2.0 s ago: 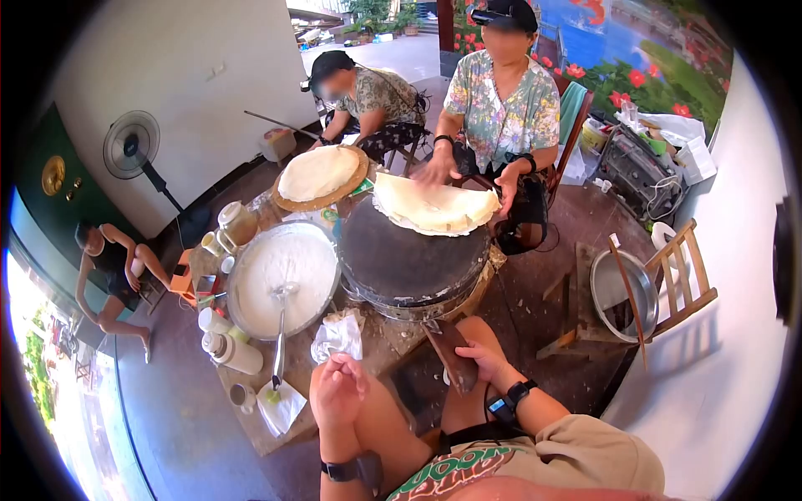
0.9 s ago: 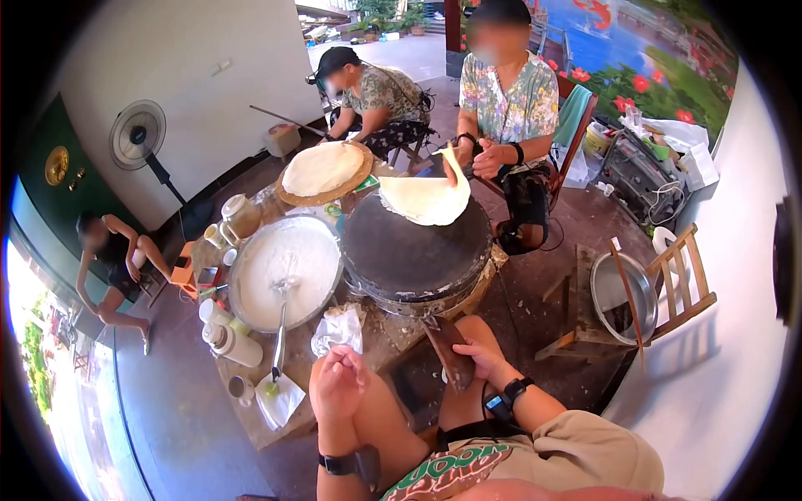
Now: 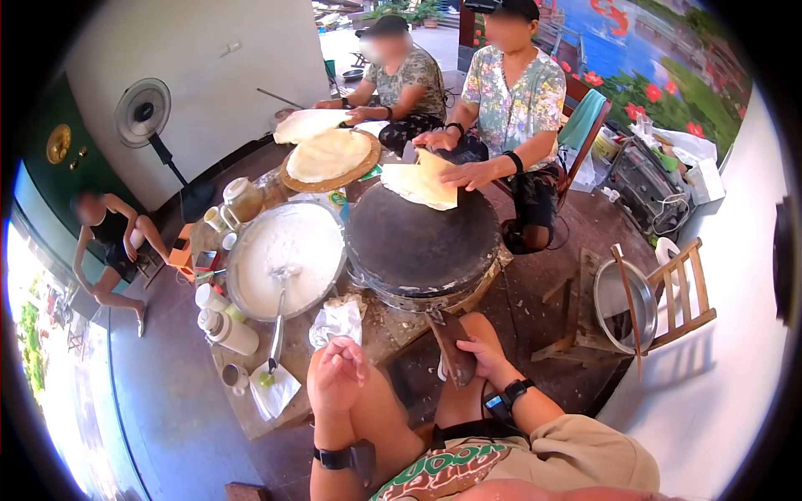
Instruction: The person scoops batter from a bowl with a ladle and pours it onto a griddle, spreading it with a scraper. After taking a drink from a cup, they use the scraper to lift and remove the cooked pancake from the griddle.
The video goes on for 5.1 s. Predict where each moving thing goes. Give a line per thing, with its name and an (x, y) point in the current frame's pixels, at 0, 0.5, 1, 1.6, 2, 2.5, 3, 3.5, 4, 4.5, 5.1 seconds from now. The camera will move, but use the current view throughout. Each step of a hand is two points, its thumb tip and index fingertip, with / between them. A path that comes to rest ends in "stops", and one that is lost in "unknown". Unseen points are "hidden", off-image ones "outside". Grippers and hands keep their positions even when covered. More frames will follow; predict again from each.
left hand: (334, 357)/(347, 343) (332, 356)/(345, 342) (332, 358)/(344, 342) (341, 359)/(353, 346) (342, 357)/(355, 348) (356, 354)/(367, 344) (366, 355)/(376, 346) (366, 360)/(380, 349) (366, 359)/(380, 349) (357, 358)/(371, 349) (358, 355)/(370, 346)

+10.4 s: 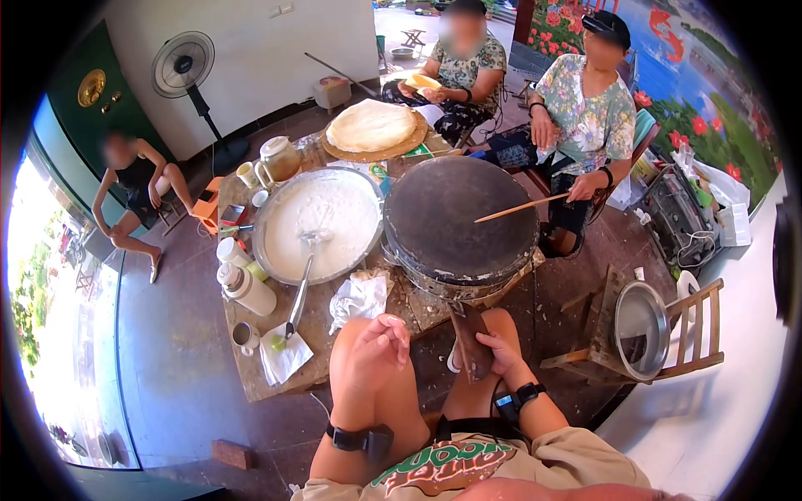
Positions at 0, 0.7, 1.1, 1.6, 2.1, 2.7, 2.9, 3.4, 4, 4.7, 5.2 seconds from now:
long metal ladle: (305, 276) (305, 276) (305, 276) (302, 271) (301, 257) (233, 185) (247, 207) (313, 271) (316, 264) (303, 281) (294, 283)
dark wooden scraper: (471, 342) (472, 341) (471, 340) (472, 338) (474, 341) (477, 342) (478, 342) (476, 342) (475, 341) (342, 216) (331, 225)
right hand: (478, 335)/(469, 333) (478, 335)/(468, 333) (479, 334)/(469, 331) (479, 335)/(467, 334) (482, 334)/(472, 334) (484, 337)/(474, 332) (486, 337)/(475, 334) (485, 337)/(474, 331) (481, 337)/(473, 329) (342, 211)/(352, 193) (330, 217)/(335, 217)

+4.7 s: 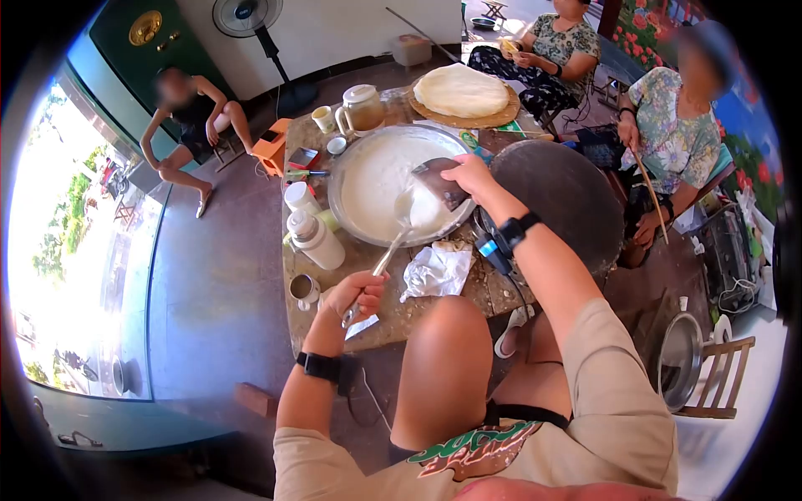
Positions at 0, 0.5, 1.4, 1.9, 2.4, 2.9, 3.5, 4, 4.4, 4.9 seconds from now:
long metal ladle: (395, 245) (383, 245) (423, 210) (413, 196) (379, 214) (371, 229) (355, 199) (367, 200) (361, 178) (363, 187)
dark wooden scraper: (440, 180) (422, 187) (435, 186) (431, 180) (443, 159) (438, 163) (433, 201) (438, 194) (461, 190) (465, 153)
left hand: (378, 278)/(383, 277) (376, 280)/(379, 278) (421, 225)/(405, 238) (415, 205)/(402, 214) (379, 222)/(386, 225) (367, 240)/(377, 241) (348, 198)/(367, 205) (350, 200)/(368, 208) (316, 184)/(352, 199) (282, 211)/(316, 209)
right hand: (443, 176)/(453, 158) (422, 179)/(427, 180) (440, 189)/(447, 194) (436, 184)/(440, 188) (453, 146)/(454, 154) (447, 149)/(451, 156) (463, 209)/(452, 201) (459, 206)/(451, 199) (470, 187)/(477, 169) (469, 143)/(468, 143)

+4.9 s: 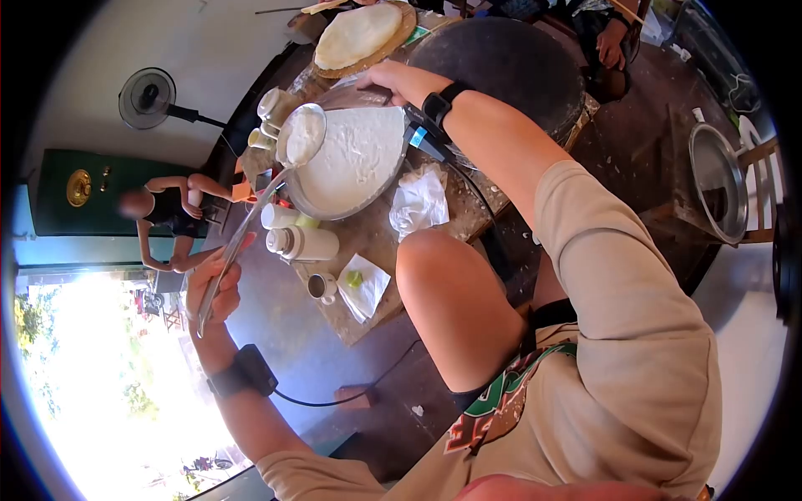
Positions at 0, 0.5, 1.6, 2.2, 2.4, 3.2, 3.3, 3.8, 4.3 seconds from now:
long metal ladle: (263, 198) (270, 192) (272, 209) (274, 214) (272, 215) (255, 207) (253, 207) (239, 209) (282, 224)
dark wooden scraper: (355, 95) (361, 129) (353, 108) (342, 120) (341, 121) (331, 150) (331, 146) (371, 131) (362, 98)
left hand: (219, 260)/(247, 237) (231, 246)/(258, 225) (256, 230)/(266, 237) (259, 226)/(261, 245) (257, 226)/(260, 241) (237, 223)/(258, 221) (235, 223)/(256, 221) (215, 240)/(243, 226) (266, 246)/(274, 254)
right hand: (350, 84)/(352, 85) (355, 117)/(359, 122) (353, 96)/(358, 88) (355, 116)/(349, 99) (358, 116)/(351, 99) (348, 154)/(343, 151) (347, 151)/(342, 148) (370, 116)/(372, 102) (363, 84)/(362, 76)

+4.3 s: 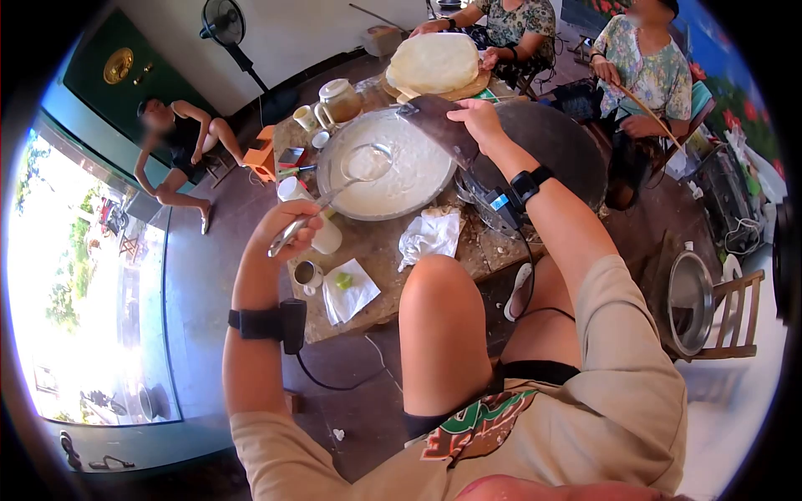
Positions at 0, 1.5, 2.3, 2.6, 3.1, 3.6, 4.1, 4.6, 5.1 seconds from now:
long metal ladle: (336, 192) (364, 198) (433, 124) (533, 108) (586, 171) (578, 170) (581, 165) (585, 149) (583, 135)
dark wooden scraper: (439, 127) (650, 180) (633, 239) (645, 215) (611, 230) (588, 221) (589, 216) (589, 202) (594, 198)
left hand: (310, 204)/(314, 215) (357, 223)/(359, 228) (402, 144)/(408, 149) (496, 121)/(507, 119) (558, 189)/(559, 178) (549, 191)/(554, 178) (550, 184)/(557, 171) (557, 165)/(564, 156) (559, 150)/(566, 144)
right hand: (447, 115)/(447, 109) (653, 178)/(640, 187) (641, 243)/(638, 233) (658, 217)/(655, 213) (619, 231)/(620, 228) (596, 221)/(596, 226) (594, 215)/(597, 221) (595, 204)/(601, 212) (599, 194)/(605, 202)

